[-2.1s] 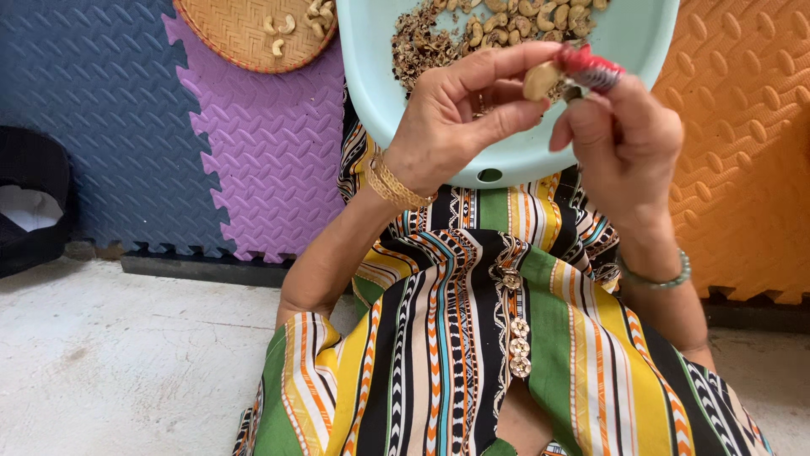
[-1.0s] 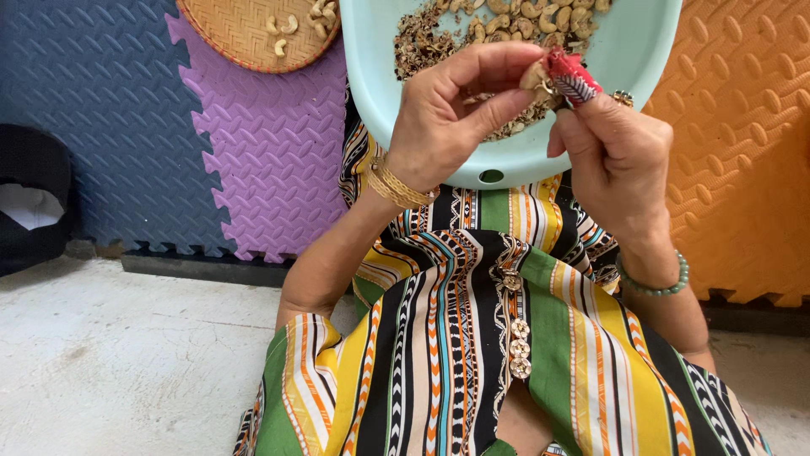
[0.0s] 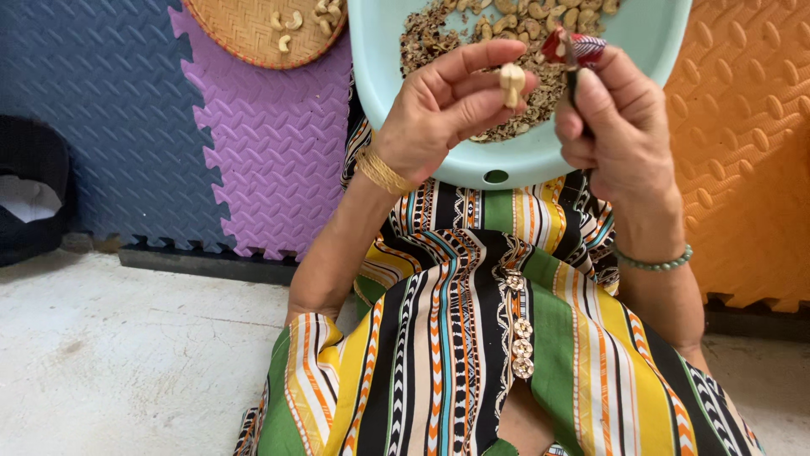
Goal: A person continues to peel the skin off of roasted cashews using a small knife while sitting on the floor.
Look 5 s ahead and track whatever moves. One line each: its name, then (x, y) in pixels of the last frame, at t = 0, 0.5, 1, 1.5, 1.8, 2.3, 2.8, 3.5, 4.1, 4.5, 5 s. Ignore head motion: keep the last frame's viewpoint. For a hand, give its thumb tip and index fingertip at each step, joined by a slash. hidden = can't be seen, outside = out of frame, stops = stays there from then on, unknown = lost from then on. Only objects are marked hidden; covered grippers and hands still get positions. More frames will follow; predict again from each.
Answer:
small black-handled knife: (572, 76) (590, 83) (595, 85) (597, 85) (588, 85) (567, 96) (567, 95) (571, 100) (565, 105) (574, 96) (595, 81)
cashew nut: (511, 84) (453, 32) hidden hidden hidden hidden hidden hidden hidden hidden hidden
cashew nut: hidden hidden hidden hidden (533, 50) (554, 62) (551, 72) (550, 69) (552, 69) (559, 64) (566, 52)
left hand: (505, 101)/(516, 47) (460, 51)/(453, 21) unknown
right hand: (581, 76)/(560, 50) (594, 72)/(581, 35) (602, 75)/(582, 54) (604, 78)/(584, 64) (592, 94)/(580, 63) (576, 109)/(565, 135) (579, 102)/(571, 87) (580, 110)/(571, 82) (575, 116)/(564, 116) (587, 103)/(568, 98) (601, 86)/(594, 50)

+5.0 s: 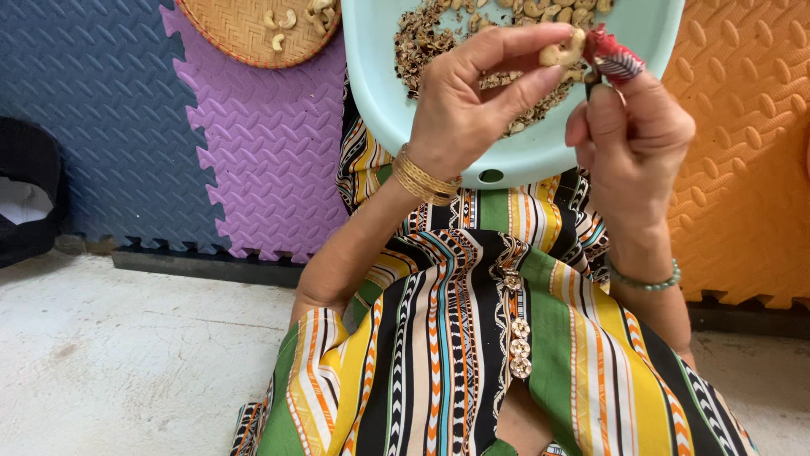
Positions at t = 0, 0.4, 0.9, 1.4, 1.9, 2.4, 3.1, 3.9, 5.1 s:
small black-handled knife: (592, 80) (575, 92) (569, 93) (574, 95) (582, 95) (595, 95) (606, 112) (542, 119) (548, 118)
cashew nut: (564, 51) (549, 52) (545, 56) (543, 66) (539, 78) (525, 70) (520, 83) (526, 82) (532, 82)
left hand: (558, 73)/(565, 30) (546, 68)/(560, 10) (551, 80)/(553, 19) (548, 85)/(551, 29) (541, 99)/(542, 22) (523, 98)/(530, 39) (512, 112)/(535, 51) (517, 109)/(528, 53) (526, 111)/(526, 61)
right hand: (598, 85)/(592, 48) (589, 106)/(567, 89) (580, 105)/(568, 78) (585, 103)/(580, 65) (590, 98)/(575, 76) (602, 100)/(594, 79) (573, 123)/(571, 109) (555, 133)/(540, 103) (558, 128)/(540, 119)

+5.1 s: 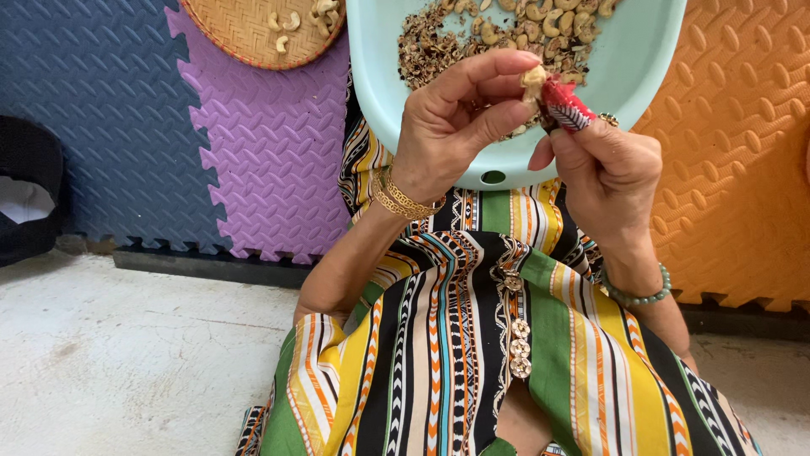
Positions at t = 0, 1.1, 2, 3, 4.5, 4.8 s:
small black-handled knife: (548, 120) (556, 119) (547, 118) (559, 108) (550, 117) (552, 113)
left hand: (527, 114)/(527, 64) (521, 118)/(535, 63) (523, 99)/(523, 62) (524, 103)/(531, 65) (518, 87)/(534, 60) (517, 91)/(530, 64)
right hand: (558, 130)/(540, 122) (564, 122)/(555, 96) (559, 128)/(540, 105) (569, 110)/(554, 91) (560, 125)/(546, 134) (564, 118)/(549, 99)

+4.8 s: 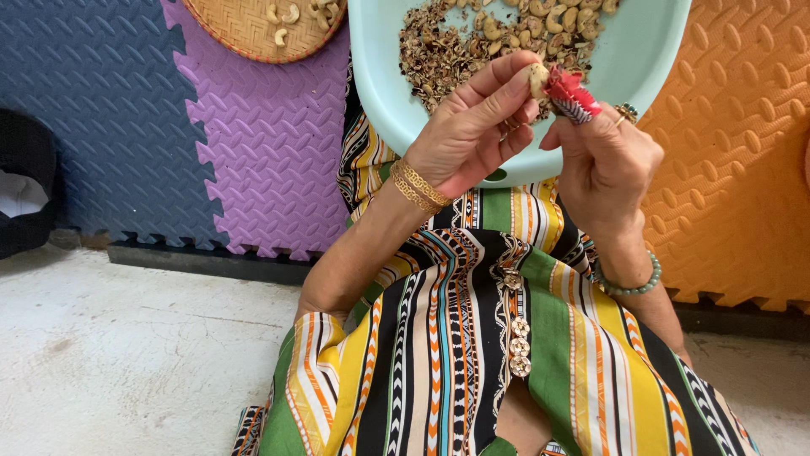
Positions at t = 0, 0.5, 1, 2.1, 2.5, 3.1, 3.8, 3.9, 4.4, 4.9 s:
small black-handled knife: (557, 110) (559, 111) (565, 120) (563, 108) (565, 119) (566, 132) (568, 120) (566, 127) (571, 114) (567, 124)
cashew nut: (538, 81) (540, 85) (534, 92) (542, 95) (543, 96) (550, 96) (548, 95) (553, 91) (550, 93) (545, 84)
left hand: (521, 88)/(535, 60) (524, 89)/(539, 66) (524, 90)/(538, 56) (532, 114)/(549, 60) (530, 114)/(556, 60) (544, 126)/(563, 63) (544, 121)/(560, 64) (545, 120)/(562, 61) (541, 117)/(564, 63) (535, 109)/(566, 57)
right hand: (569, 116)/(554, 96) (569, 115)/(555, 103) (574, 124)/(561, 94) (571, 114)/(563, 91) (576, 122)/(564, 88) (578, 137)/(565, 109) (576, 128)/(567, 122) (578, 132)/(568, 95) (580, 118)/(571, 96) (578, 129)/(567, 104)

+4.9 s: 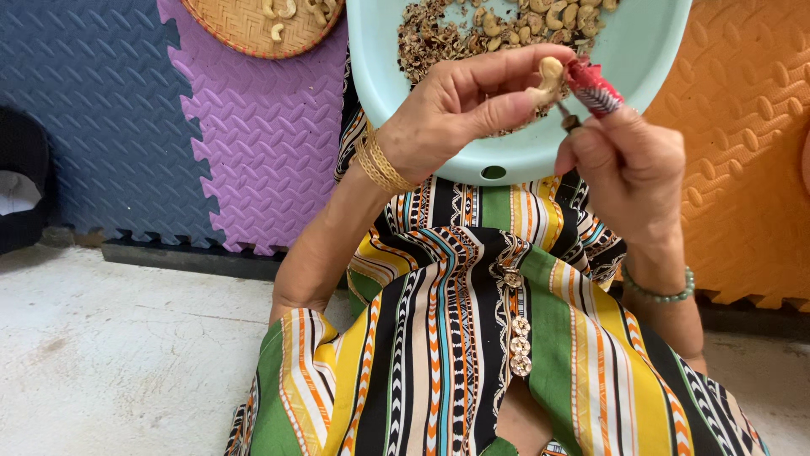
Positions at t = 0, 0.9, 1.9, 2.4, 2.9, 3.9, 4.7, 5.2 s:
small black-handled knife: (570, 122) (564, 108) (552, 113) (554, 104) (566, 102) (584, 108) (574, 107) (593, 103)
cashew nut: (548, 81) (538, 88) (535, 76) (541, 67) (546, 78) (513, 87) hidden hidden
left hand: (538, 106)/(569, 53) (525, 108)/(550, 68) (522, 85)/(539, 48) (535, 89)/(551, 45) (536, 96)/(557, 45) (523, 108)/(542, 45) (373, 8)/(383, 6) unknown
right hand: (580, 127)/(569, 102) (574, 113)/(560, 90) (560, 119)/(549, 84) (566, 115)/(559, 78) (575, 109)/(565, 82) (594, 111)/(576, 72) (580, 107)/(570, 64) (556, 112)/(563, 105)

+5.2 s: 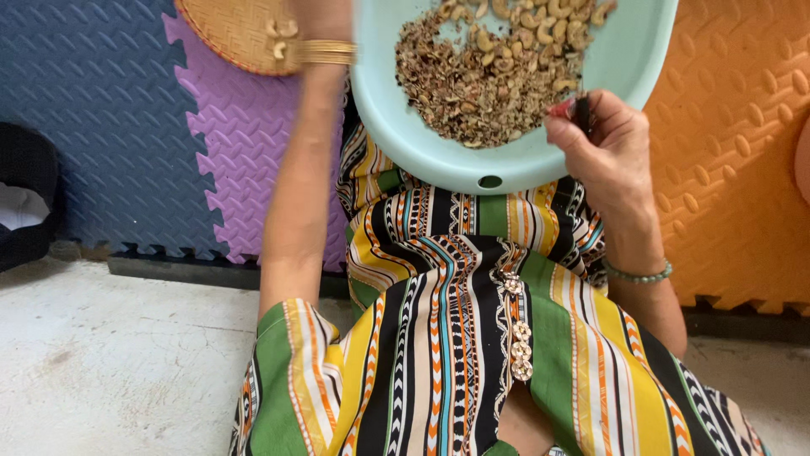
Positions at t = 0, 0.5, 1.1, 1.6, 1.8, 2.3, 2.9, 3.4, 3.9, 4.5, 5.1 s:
small black-handled knife: (582, 111) (575, 100) (572, 103) (575, 110) (580, 109) (584, 107) (591, 112) (593, 120) (595, 124) (594, 130) (603, 132)
cashew nut: hidden hidden (544, 70) (566, 76) (565, 81) (570, 81) (571, 94) (570, 108) (569, 103) (565, 114) (567, 117)
right hand: (547, 121)/(554, 114) (558, 102)/(554, 116) (582, 115)/(577, 69) (586, 119)/(577, 90) (586, 118)/(579, 94) (590, 113)/(580, 87) (599, 121)/(588, 104) (602, 129)/(588, 105) (602, 126)/(584, 102) (605, 136)/(594, 95) (612, 131)/(599, 79)

